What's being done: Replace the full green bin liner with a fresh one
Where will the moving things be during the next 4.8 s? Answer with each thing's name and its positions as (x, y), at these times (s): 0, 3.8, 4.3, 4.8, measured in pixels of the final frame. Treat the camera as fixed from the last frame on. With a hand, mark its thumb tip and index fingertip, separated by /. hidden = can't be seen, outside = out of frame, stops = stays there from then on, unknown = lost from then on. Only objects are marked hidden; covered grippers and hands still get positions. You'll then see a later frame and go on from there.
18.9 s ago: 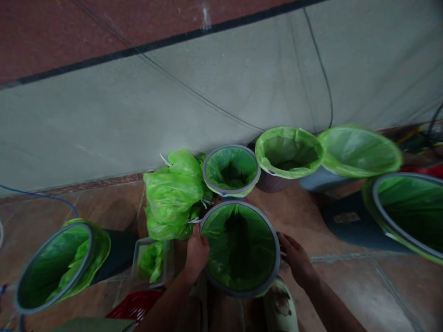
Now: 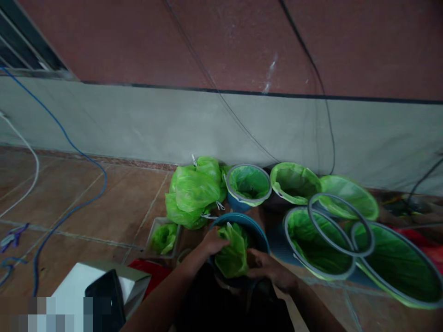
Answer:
filled green bin liner: (233, 250) (241, 230) stops

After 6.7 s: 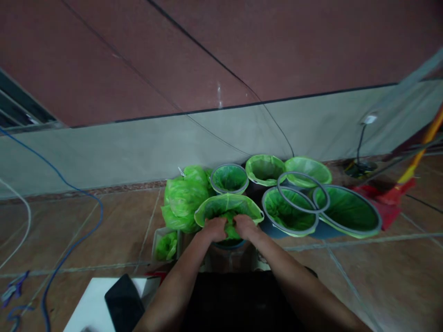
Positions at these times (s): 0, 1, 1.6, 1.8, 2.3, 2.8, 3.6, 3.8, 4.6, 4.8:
left hand: (226, 234)/(227, 228) (223, 226)/(221, 229) (208, 200)/(204, 193) (209, 199)/(204, 194) (205, 196)/(208, 197) (204, 203)/(200, 199) (204, 203)/(199, 200) (205, 203)/(205, 204) unknown
right hand: (237, 225)/(235, 226) (231, 223)/(230, 224) (250, 200)/(254, 193) (251, 201)/(255, 197) (250, 196)/(248, 198) (249, 203)/(252, 201) (252, 205)/(256, 207) (258, 207)/(257, 209) (253, 204)/(255, 203) (248, 200)/(254, 192)

